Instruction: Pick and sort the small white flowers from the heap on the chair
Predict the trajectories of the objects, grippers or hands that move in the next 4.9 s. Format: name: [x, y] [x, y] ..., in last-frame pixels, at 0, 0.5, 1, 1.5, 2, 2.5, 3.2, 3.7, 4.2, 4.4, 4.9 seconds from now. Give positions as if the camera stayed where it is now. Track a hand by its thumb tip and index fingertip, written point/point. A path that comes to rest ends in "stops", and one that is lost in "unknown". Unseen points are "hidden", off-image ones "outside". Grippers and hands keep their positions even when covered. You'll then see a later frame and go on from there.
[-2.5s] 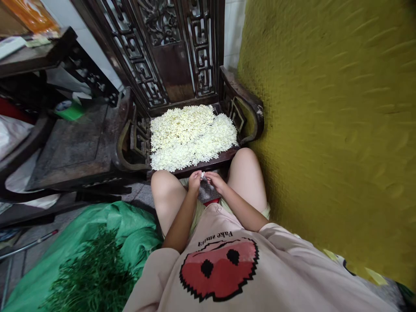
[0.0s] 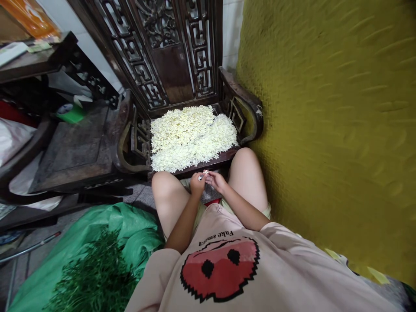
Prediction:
small bunch of white flowers: [204, 174] [202, 175] [204, 174] [205, 173] [203, 174] [199, 177] [190, 171] [201, 176] [202, 176] [202, 177] [202, 173]
left hand: [207, 176]/[206, 176] [207, 173]/[206, 174] [207, 173]/[206, 173] [207, 173]/[206, 173] [206, 172]/[205, 174] [204, 174]/[204, 176] [188, 169]/[190, 173] [199, 171]/[202, 176] [200, 171]/[201, 174] [199, 172]/[199, 173] [204, 172]/[202, 174]
right hand: [208, 172]/[205, 171] [205, 172]/[203, 171] [206, 171]/[203, 171] [206, 171]/[203, 171] [206, 171]/[203, 171] [204, 173]/[204, 175] [215, 167]/[213, 168] [204, 173]/[203, 175] stops

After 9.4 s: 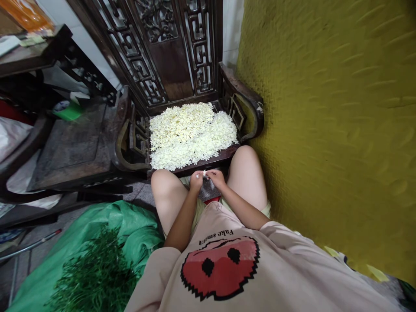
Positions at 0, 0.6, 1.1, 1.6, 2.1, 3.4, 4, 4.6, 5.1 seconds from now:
left hand: [203, 171]/[203, 173] [194, 169]/[195, 170] [200, 170]/[200, 173] [202, 170]/[202, 174] [205, 170]/[204, 172] [204, 169]/[204, 171] [206, 170]/[205, 171] stops

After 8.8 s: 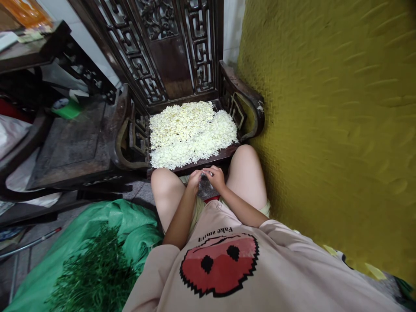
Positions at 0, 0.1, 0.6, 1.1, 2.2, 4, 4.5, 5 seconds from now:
small bunch of white flowers: [204, 172] [203, 172] [201, 173] [200, 175] [200, 174] [197, 177] [159, 153] hidden
left hand: [204, 170]/[200, 174] [204, 169]/[200, 174] [203, 168]/[200, 172] [203, 168]/[199, 174] [198, 171]/[199, 171] [195, 168]/[195, 172] [151, 149]/[156, 150] [161, 149]/[164, 146]
right hand: [205, 172]/[202, 170] [204, 171]/[202, 170] [205, 171]/[204, 172] [203, 172]/[203, 173] [204, 171]/[204, 172] [208, 169]/[210, 174] [204, 174]/[208, 179] [204, 174]/[205, 178]

